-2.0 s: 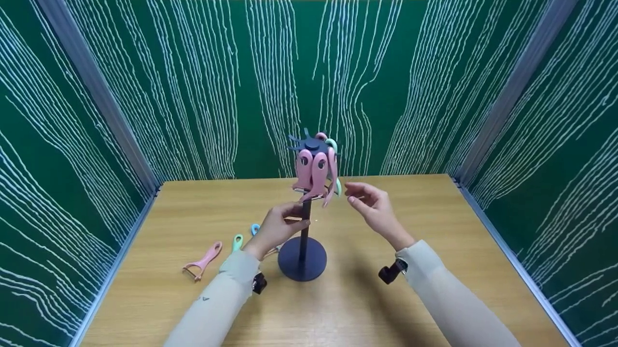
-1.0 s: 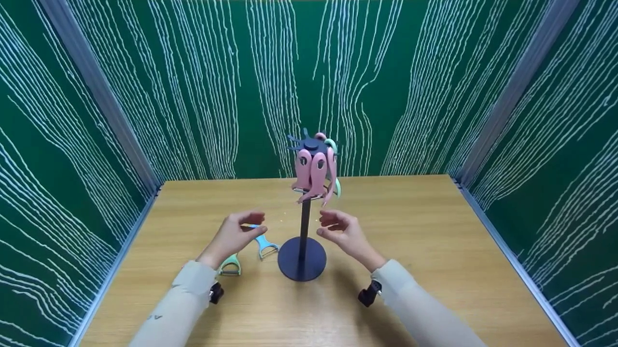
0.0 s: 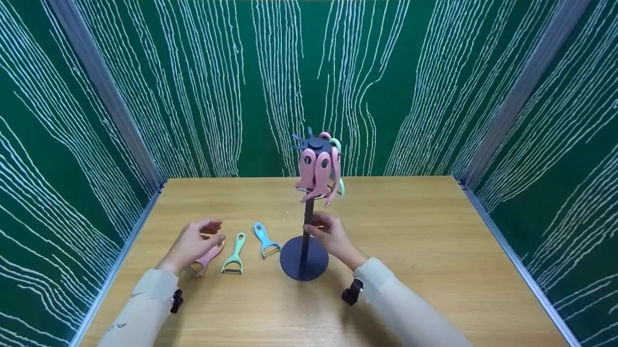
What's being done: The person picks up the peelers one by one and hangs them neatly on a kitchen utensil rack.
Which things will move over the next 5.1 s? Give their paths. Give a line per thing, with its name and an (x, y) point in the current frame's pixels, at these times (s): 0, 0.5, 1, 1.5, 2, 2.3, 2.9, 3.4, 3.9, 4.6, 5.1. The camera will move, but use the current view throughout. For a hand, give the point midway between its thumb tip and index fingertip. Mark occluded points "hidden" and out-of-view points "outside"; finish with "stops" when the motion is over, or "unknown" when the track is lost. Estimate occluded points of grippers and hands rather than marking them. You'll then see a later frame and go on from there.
pink peeler: (207, 258) (207, 258) (207, 258) (208, 257) (207, 256) (208, 256) (208, 257) (205, 252) (207, 244) (217, 233) (226, 226)
left hand: (236, 227) (222, 235) (218, 246) (219, 251) (219, 256) (219, 258) (218, 260) (220, 254) (226, 241) (236, 230) (244, 223)

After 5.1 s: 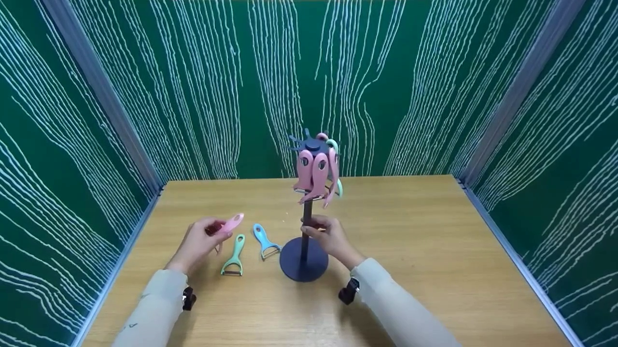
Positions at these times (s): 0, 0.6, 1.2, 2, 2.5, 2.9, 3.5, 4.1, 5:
pink peeler: (225, 228) (229, 214) (236, 198) (243, 178) (253, 169) (266, 166) (278, 166) (286, 172) (299, 175)
left hand: (243, 225) (245, 212) (251, 198) (260, 179) (270, 170) (282, 167) (294, 166) (303, 172) (301, 185)

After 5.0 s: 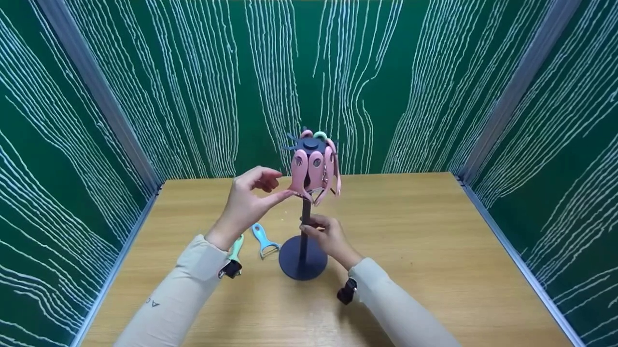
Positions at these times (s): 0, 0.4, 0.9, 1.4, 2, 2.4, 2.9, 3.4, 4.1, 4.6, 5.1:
left hand: (299, 184) (288, 195) (284, 218) (274, 231) (266, 240) (260, 245) (252, 247) (253, 248) (246, 251) (244, 253) (245, 241)

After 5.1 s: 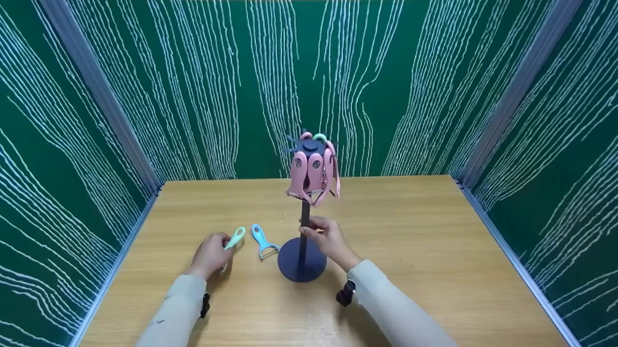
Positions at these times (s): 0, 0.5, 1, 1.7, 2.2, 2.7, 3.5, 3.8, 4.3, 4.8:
mint green peeler: (231, 244) (231, 237) (231, 226) (232, 222) (238, 213) (243, 204) (251, 193) (255, 189) (262, 177) (268, 172)
left hand: (245, 243) (245, 235) (245, 225) (248, 219) (253, 212) (258, 202) (266, 192) (271, 188) (276, 177) (284, 172)

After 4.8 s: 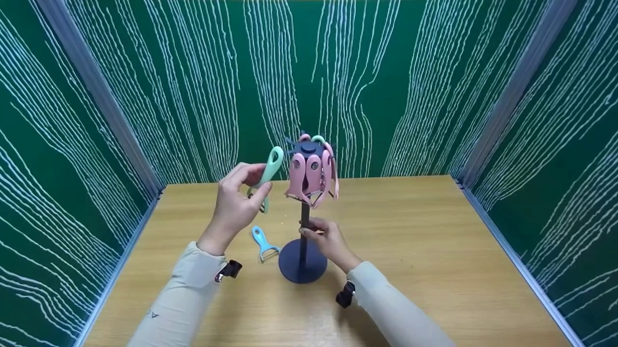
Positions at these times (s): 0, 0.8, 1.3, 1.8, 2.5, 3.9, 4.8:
mint green peeler: (267, 174) (274, 172) (282, 173) (283, 175) (288, 176) stops
left hand: (283, 174) (290, 172) (298, 173) (299, 175) (290, 187) (276, 228) (283, 240)

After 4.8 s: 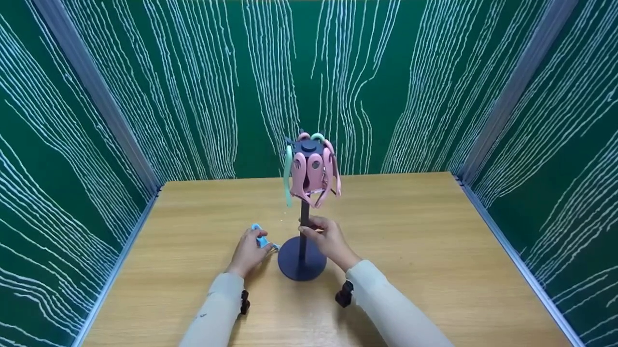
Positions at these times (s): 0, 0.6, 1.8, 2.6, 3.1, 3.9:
light blue peeler: (263, 240) (264, 240) (263, 246) (255, 232) (255, 220) (248, 204)
left hand: (283, 237) (288, 246) (275, 245) (274, 230) (266, 217) (262, 200)

